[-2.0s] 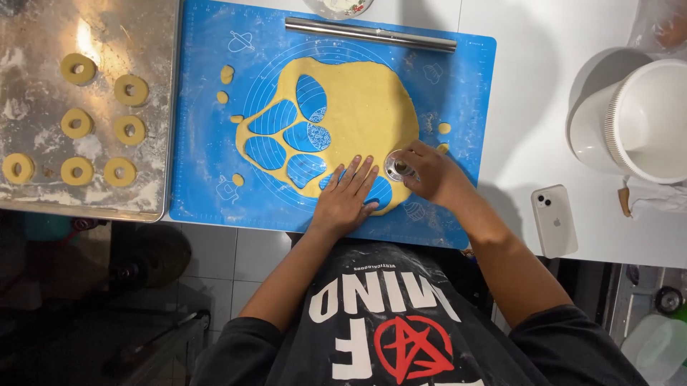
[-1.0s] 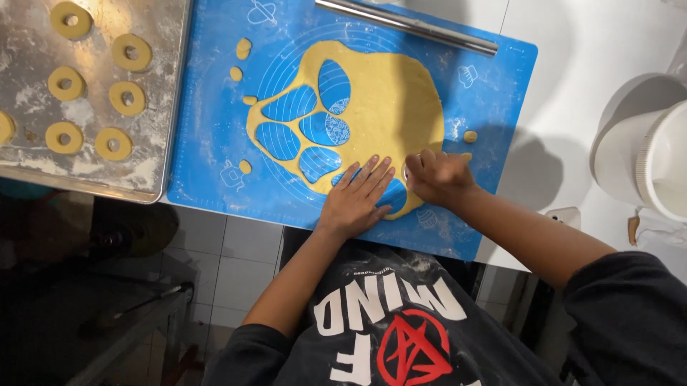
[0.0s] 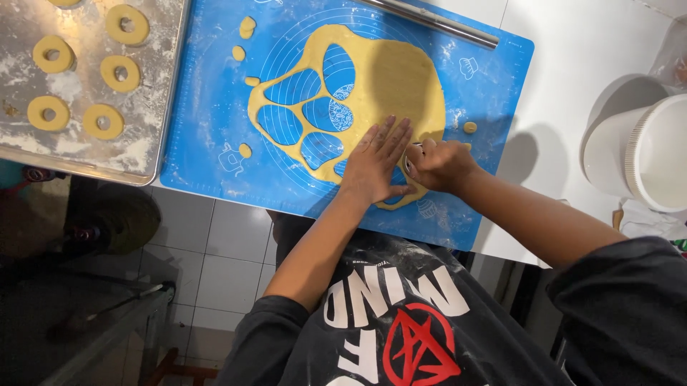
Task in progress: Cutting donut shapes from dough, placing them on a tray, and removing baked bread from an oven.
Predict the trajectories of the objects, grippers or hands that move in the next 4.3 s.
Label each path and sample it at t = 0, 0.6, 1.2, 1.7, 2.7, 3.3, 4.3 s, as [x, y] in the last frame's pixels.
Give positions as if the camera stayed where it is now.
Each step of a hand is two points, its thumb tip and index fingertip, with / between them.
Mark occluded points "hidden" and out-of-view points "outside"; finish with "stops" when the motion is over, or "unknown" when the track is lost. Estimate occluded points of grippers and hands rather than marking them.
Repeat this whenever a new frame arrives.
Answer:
left hand: [417, 188]/[410, 131] [418, 189]/[411, 130] [414, 186]/[415, 137] [423, 186]/[421, 144] [437, 166]/[428, 144] [424, 167]/[420, 147] [393, 176]/[384, 150]
right hand: [408, 158]/[421, 155] [410, 156]/[425, 157] [444, 180]/[471, 153] [443, 190]/[462, 161] [473, 163]/[480, 148] [475, 171]/[480, 155] [426, 165]/[438, 141]

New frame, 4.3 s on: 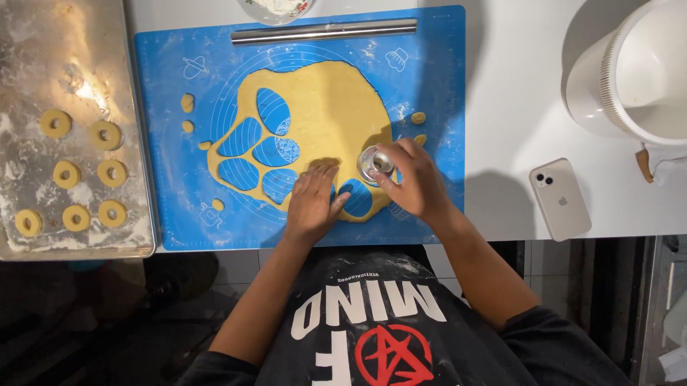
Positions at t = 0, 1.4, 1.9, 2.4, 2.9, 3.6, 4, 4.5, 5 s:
round metal donut cutter: [375, 164] hidden [446, 151] stops
yellow dough ring: hidden [374, 168] [371, 171] [371, 169] [378, 177] [366, 188] [301, 190] [184, 219] [119, 166]
left hand: [350, 191]/[338, 168] [344, 189]/[339, 171] [353, 182]/[348, 167] [368, 173]/[362, 158] [375, 180]/[368, 175] [356, 163]/[354, 154] [268, 172]/[313, 151] [172, 194]/[199, 170] outside
right hand: [375, 174]/[376, 148] [419, 130]/[409, 127] [373, 162]/[373, 159] [375, 169]/[375, 163] [391, 177]/[380, 172] [381, 189]/[381, 187] [326, 182]/[296, 172] [212, 169]/[177, 175] outside

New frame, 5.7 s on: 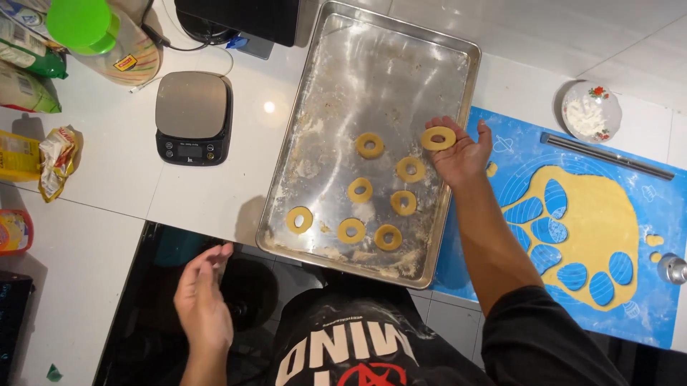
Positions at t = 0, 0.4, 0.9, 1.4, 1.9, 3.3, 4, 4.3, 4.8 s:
round metal donut cutter: [674, 269] [674, 269] [674, 269] [674, 269] [674, 269] outside [607, 258] [609, 259] [583, 253]
yellow dough ring: [438, 138] [422, 133] [425, 136] [420, 134] stops
left hand: [207, 262]/[218, 249] [190, 262]/[202, 249] [199, 247]/[211, 236] [193, 253]/[205, 242] [191, 255]/[201, 245] [581, 274]/[575, 244] [576, 272]/[568, 242] stops
right hand: [480, 121]/[445, 117] [458, 111]/[429, 111] [459, 113]/[437, 112] [463, 118]/[448, 111] [565, 141]/[553, 117] outside [612, 267]/[608, 252] [612, 267]/[610, 252] [584, 254]/[591, 247]

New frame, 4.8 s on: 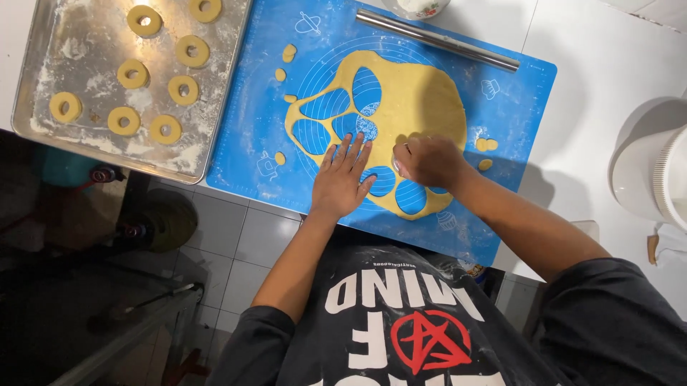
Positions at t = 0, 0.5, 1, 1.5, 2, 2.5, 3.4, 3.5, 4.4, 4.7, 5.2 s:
round metal donut cutter: [400, 161] [404, 155] [402, 158] [405, 158] [404, 157] [397, 164] [405, 162] [404, 164] [403, 164] [422, 161] [501, 173]
left hand: [375, 176]/[371, 143] [374, 175]/[370, 142] [375, 175]/[369, 142] [376, 171]/[368, 139] [370, 158]/[386, 134] [380, 169]/[387, 140] [422, 177]/[420, 143] [416, 180]/[422, 140] [406, 188]/[393, 142] [400, 185]/[395, 150] [401, 179]/[395, 155]
right hand: [399, 161]/[406, 152] [402, 158]/[407, 154] [408, 155]/[408, 160] [405, 161]/[409, 156] [402, 161]/[410, 153] [399, 159]/[408, 156] [450, 212]/[464, 194] [449, 212]/[463, 193] [404, 174]/[416, 147] [421, 168]/[437, 144] [451, 167]/[448, 177]

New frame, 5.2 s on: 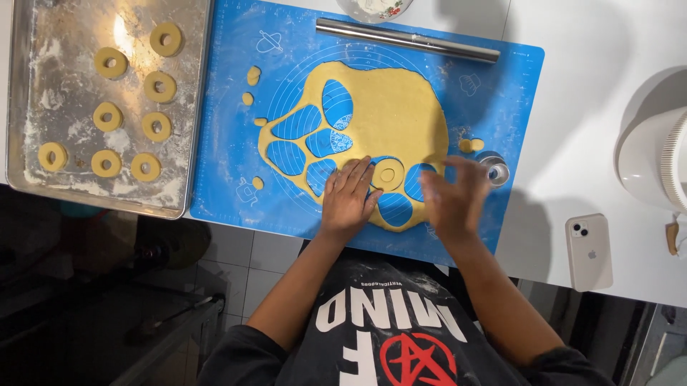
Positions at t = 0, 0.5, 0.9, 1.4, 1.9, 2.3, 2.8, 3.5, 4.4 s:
yellow dough ring: [388, 174] [388, 174] [388, 174] [391, 175] [384, 185] [383, 187] [375, 191] [283, 222] [98, 7]
small dough center piece: [388, 175] [391, 173] [436, 158] [494, 140] stops
left hand: [382, 192]/[373, 167] [380, 194]/[371, 168] [388, 175]/[376, 157] [385, 174]/[381, 159] [390, 187]/[389, 170] [361, 178]/[353, 174] [336, 179]/[367, 173] [284, 188]/[298, 154] outside
right hand: [432, 174]/[429, 186] [397, 172]/[401, 173] [492, 147]/[484, 137] [414, 164]/[402, 149] [395, 197]/[376, 181] [383, 187]/[375, 182] [380, 185]/[376, 174] [328, 172]/[301, 172] outside/[98, 4]

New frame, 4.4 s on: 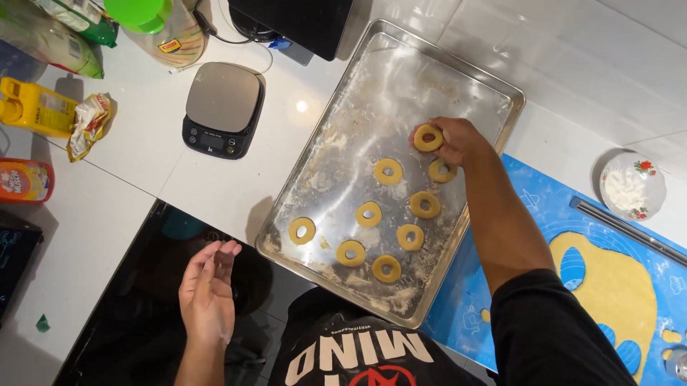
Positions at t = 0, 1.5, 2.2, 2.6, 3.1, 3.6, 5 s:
round metal donut cutter: [677, 366] [677, 366] [679, 356] [672, 343] [618, 309] [614, 310] [587, 295]
yellow dough ring: [428, 137] [407, 137] [407, 137] [407, 137] [407, 137] [407, 137] hidden
left hand: [208, 262]/[218, 246] [205, 262]/[215, 247] [572, 315]/[585, 312] [614, 347]/[620, 314] [613, 347]/[617, 313] [563, 335]/[557, 311] [548, 310]/[548, 307]
right hand: [429, 120]/[419, 130] [431, 168]/[432, 136] outside outside [643, 332]/[651, 316] [644, 333]/[648, 316] [621, 324]/[616, 303]

